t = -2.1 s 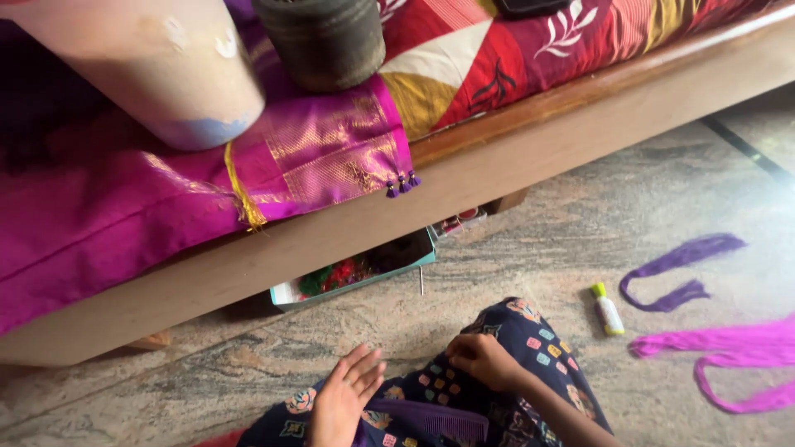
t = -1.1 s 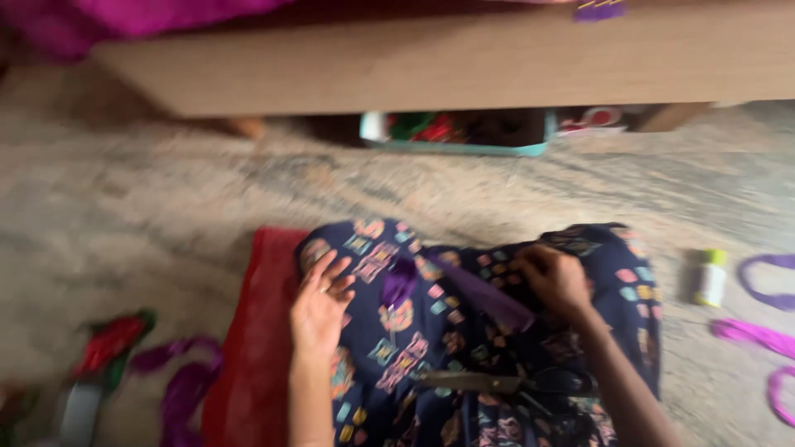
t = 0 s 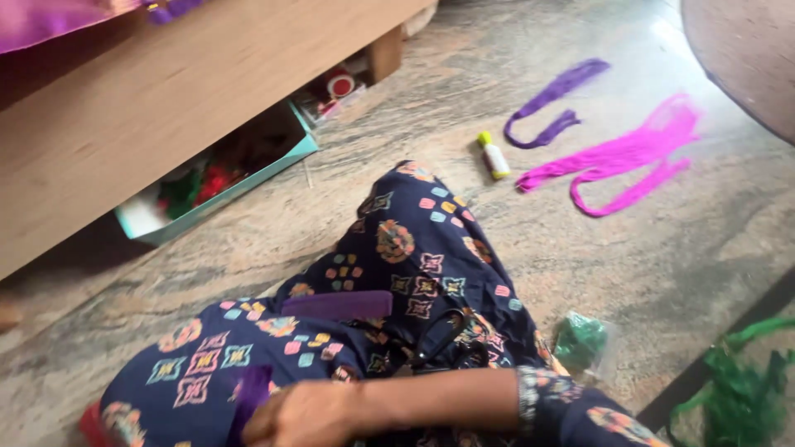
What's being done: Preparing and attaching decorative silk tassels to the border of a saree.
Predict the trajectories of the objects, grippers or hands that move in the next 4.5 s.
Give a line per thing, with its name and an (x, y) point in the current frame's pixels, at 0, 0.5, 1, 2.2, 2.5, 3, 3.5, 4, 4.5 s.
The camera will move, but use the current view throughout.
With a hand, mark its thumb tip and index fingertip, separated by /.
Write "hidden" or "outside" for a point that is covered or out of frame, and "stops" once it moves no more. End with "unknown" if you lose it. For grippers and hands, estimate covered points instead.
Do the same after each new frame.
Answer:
magenta silk thread bundle: (562, 168) (562, 168) (622, 195) (351, 221) (262, 176) (280, 194) (322, 185) (336, 201) (347, 185)
thin metal crochet needle: hidden hidden hidden (292, 71) (198, 78) (304, 113) (335, 114) (343, 133) (374, 142)
right hand: outside (521, 231)/(513, 225) (525, 228)/(525, 229) (350, 146)/(337, 152) (362, 203)/(362, 211) (336, 149)/(328, 131) (327, 112)/(325, 112) (339, 122)/(335, 125) (372, 130)/(367, 135)

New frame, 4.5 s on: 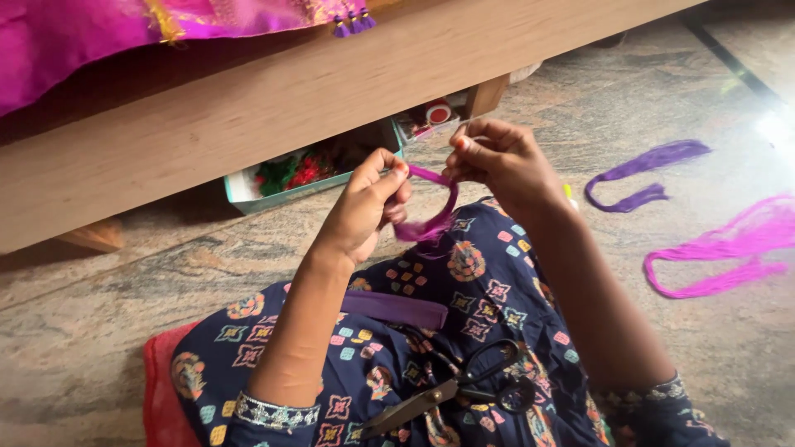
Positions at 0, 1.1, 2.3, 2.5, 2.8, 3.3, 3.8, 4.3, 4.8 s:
magenta silk thread bundle: (445, 201) hidden (363, 217) (396, 234) (419, 205) (355, 162) (367, 158) (368, 139) (357, 142)
right hand: (460, 140)/(454, 143) (596, 280)/(599, 280) (417, 205)/(413, 217) (404, 196)/(404, 207) (419, 168)/(419, 178) (384, 163)/(369, 149) (379, 162)/(369, 144) (386, 141)/(380, 136) (377, 149)/(365, 136)

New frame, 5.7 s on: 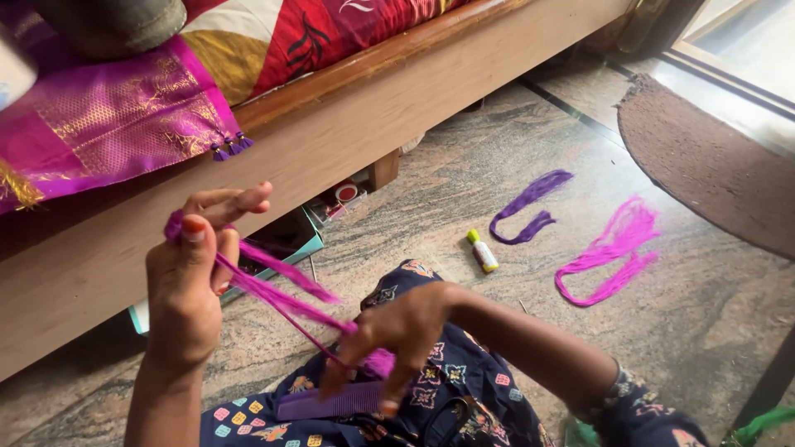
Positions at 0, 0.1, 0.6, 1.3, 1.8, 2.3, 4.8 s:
magenta silk thread bundle: (273, 292) (279, 296) (270, 310) (264, 300) (319, 295) (269, 326) hidden
thin magenta thread strand: hidden hidden hidden hidden (332, 282) (359, 278) (688, 303)
left hand: (193, 223)/(262, 206) (193, 226)/(261, 213) (175, 228)/(232, 208) (182, 224)/(228, 204) (285, 231)/(296, 194) (182, 241)/(206, 203) unknown
right hand: (388, 411)/(328, 396) (404, 411)/(343, 396) (416, 435)/(350, 418) (458, 331)/(445, 336) (352, 298)/(337, 296) (491, 290)/(482, 294) (617, 321)/(617, 327)

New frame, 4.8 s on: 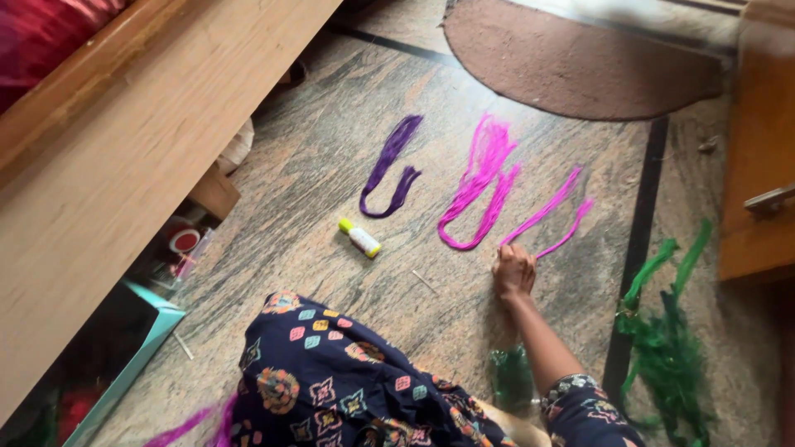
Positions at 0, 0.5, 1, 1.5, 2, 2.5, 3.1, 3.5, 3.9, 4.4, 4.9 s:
magenta silk thread bundle: hidden (212, 441) outside outside (258, 415) (256, 399) (280, 408) (278, 421) (281, 401) (278, 407) (274, 412)
thin magenta thread strand: (537, 221) (491, 257) stops
purple plastic comb: outside outside outside outside outside (256, 433) (279, 323) (248, 355) (256, 281) (241, 303) (278, 286)
right hand: (499, 251)/(501, 255) (479, 239)/(476, 233) outside (334, 344)/(338, 342) outside (318, 423)/(288, 419) (308, 353)/(296, 335) (298, 330)/(279, 324) (301, 294)/(291, 291) (313, 313)/(296, 307) (321, 299)/(325, 294)

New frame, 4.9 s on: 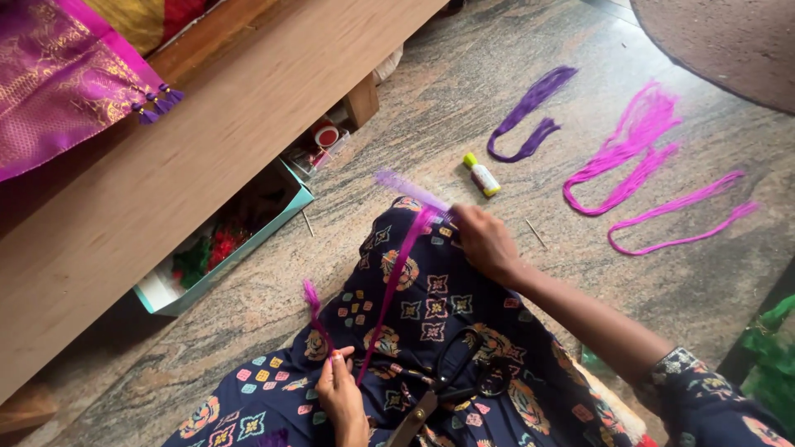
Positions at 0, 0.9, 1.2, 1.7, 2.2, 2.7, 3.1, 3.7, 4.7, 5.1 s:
magenta silk thread bundle: (386, 300) (384, 313) (386, 302) (382, 309) (341, 334) (332, 318) (356, 309) (365, 321) (357, 309) (360, 311)
purple plastic comb: (420, 195) (394, 285) (446, 184) (465, 238) (444, 325) (444, 325) (444, 325) (444, 325) (443, 246) (445, 243)
left hand: (335, 354)/(352, 348) (337, 354)/(353, 348) (334, 356)/(349, 349) (317, 347)/(334, 340) (268, 333)/(286, 323) (229, 342)/(246, 329) (244, 352)/(259, 340) (274, 358)/(289, 349) stops
right hand: (459, 215)/(462, 213) (438, 271)/(427, 272) (490, 207)/(487, 206) (492, 237)/(481, 235) (361, 318)/(342, 295) (404, 267)/(397, 266) (447, 233)/(439, 231) (459, 210)/(455, 209) (452, 244)/(440, 230) (457, 242)/(450, 230)

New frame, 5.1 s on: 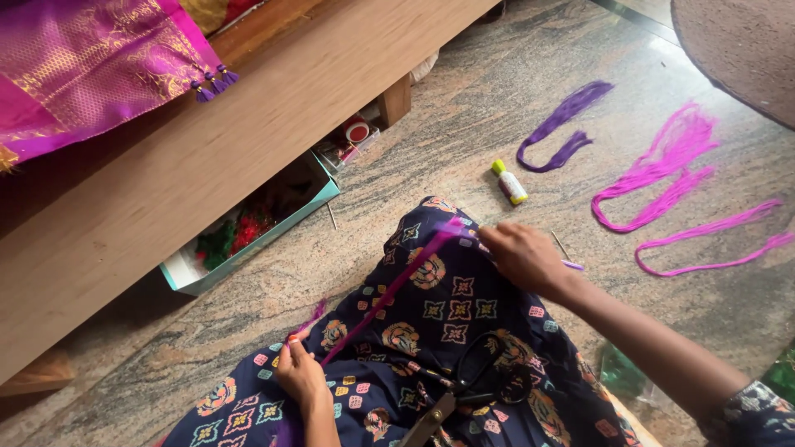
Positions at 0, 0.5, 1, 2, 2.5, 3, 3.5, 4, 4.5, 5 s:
magenta silk thread bundle: (379, 305) (378, 309) (340, 330) (399, 289) (353, 330) (354, 334) (353, 334) (350, 332) (345, 332) (333, 332)
purple plastic comb: (491, 241) (474, 316) stops
left hand: (292, 338)/(307, 333) (283, 347)/(300, 339) (228, 340)/(247, 325) (382, 287)/(366, 273) (429, 263)/(422, 261) (434, 291)/(422, 281) (434, 286)/(420, 278) (432, 282)/(425, 272) (419, 278)/(413, 271) (392, 275)/(389, 269)
right hand: (486, 243)/(480, 231) (443, 315)/(441, 305) (415, 293)/(407, 294) (446, 250)/(439, 248) (433, 278)/(430, 276) (432, 284)/(425, 283) (434, 277)/(429, 278) (438, 275)/(431, 275) (444, 272)/(438, 275) (465, 239)/(461, 234)

